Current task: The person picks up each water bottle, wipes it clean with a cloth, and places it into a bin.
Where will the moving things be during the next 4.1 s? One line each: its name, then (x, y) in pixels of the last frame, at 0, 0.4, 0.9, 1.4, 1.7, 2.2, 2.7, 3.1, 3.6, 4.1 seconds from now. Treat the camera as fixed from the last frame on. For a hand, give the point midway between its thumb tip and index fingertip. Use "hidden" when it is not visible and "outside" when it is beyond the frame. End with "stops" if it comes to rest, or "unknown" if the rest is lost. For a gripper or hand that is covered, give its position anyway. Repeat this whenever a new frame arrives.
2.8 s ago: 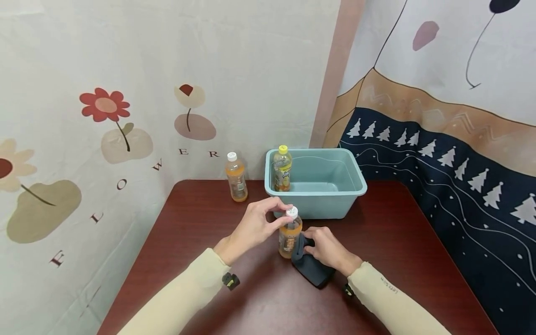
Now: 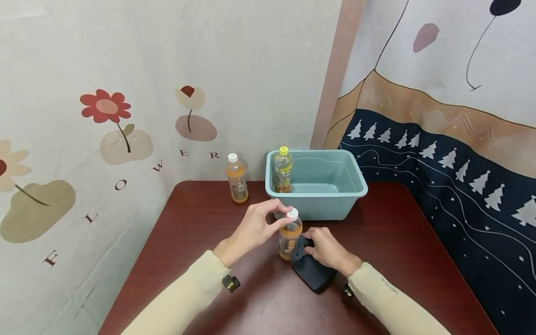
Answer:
dark gray cloth: (312, 267) (313, 261) (313, 247) (312, 243) (312, 244) (312, 257) (311, 267) (310, 268) (313, 260) (311, 244)
right hand: (294, 244) (294, 237) (294, 225) (291, 222) (292, 224) (295, 235) (294, 245) (295, 246) (296, 233) (292, 222)

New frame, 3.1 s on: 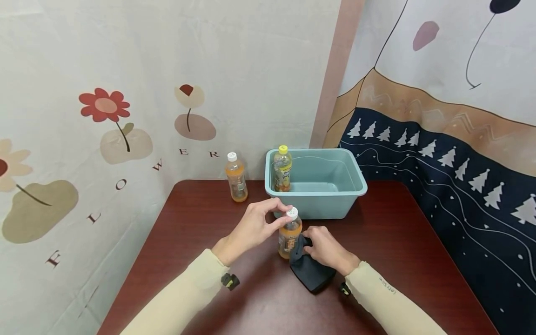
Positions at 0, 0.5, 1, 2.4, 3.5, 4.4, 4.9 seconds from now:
dark gray cloth: (310, 267) (312, 259) (311, 243) (305, 237) (311, 263) (313, 246) (310, 239)
right hand: (294, 245) (295, 232) (292, 221) (288, 217) (296, 250) (293, 225) (288, 219)

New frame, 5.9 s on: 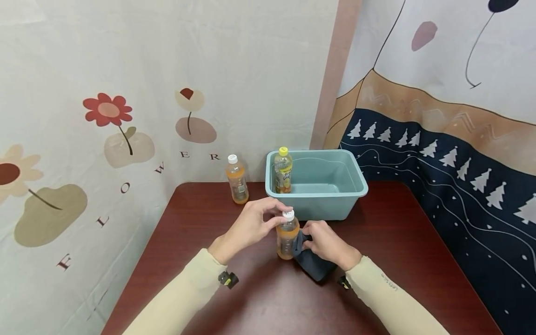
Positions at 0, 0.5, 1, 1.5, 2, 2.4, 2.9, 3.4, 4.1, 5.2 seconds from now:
dark gray cloth: (313, 262) (312, 264) (313, 255) (312, 243) (310, 240) (310, 241) (312, 255) (311, 263) (312, 255) (309, 240)
right hand: (295, 246) (294, 246) (292, 235) (291, 223) (289, 222) (289, 222) (292, 234) (293, 244) (293, 233) (288, 221)

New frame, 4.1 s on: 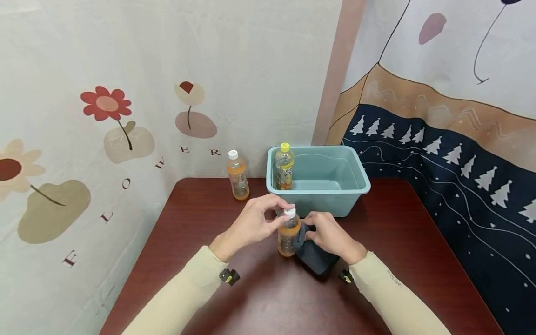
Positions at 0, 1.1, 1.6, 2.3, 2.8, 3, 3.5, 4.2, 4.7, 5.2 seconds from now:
dark gray cloth: (313, 253) (311, 238) (315, 234) (310, 234) (311, 240) (312, 245) (312, 260) (312, 257) (312, 238) (311, 237)
right hand: (294, 231) (290, 219) (298, 216) (290, 214) (291, 220) (293, 225) (292, 240) (292, 234) (291, 217) (288, 218)

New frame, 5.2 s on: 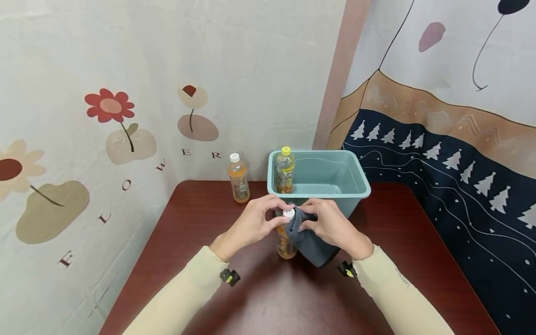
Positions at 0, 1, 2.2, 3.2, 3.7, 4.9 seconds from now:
dark gray cloth: (312, 240) (313, 263) (313, 242) (314, 244) (314, 261) (316, 246)
right hand: (289, 221) (292, 245) (292, 221) (293, 223) (292, 241) (294, 224)

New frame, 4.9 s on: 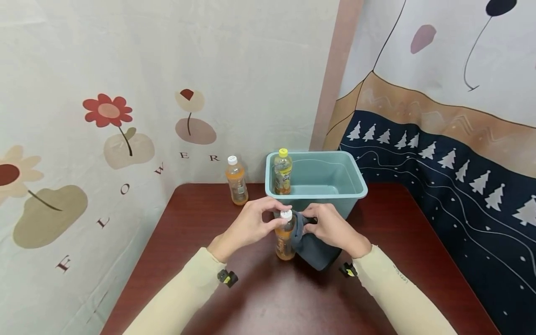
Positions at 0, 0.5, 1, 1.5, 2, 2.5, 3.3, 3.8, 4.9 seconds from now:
dark gray cloth: (313, 247) (310, 240) (310, 240) (316, 239) (314, 237) (301, 236) (303, 255) (305, 262) (304, 235)
right hand: (291, 225) (287, 220) (289, 220) (297, 218) (297, 217) (285, 218) (286, 234) (286, 244) (282, 218)

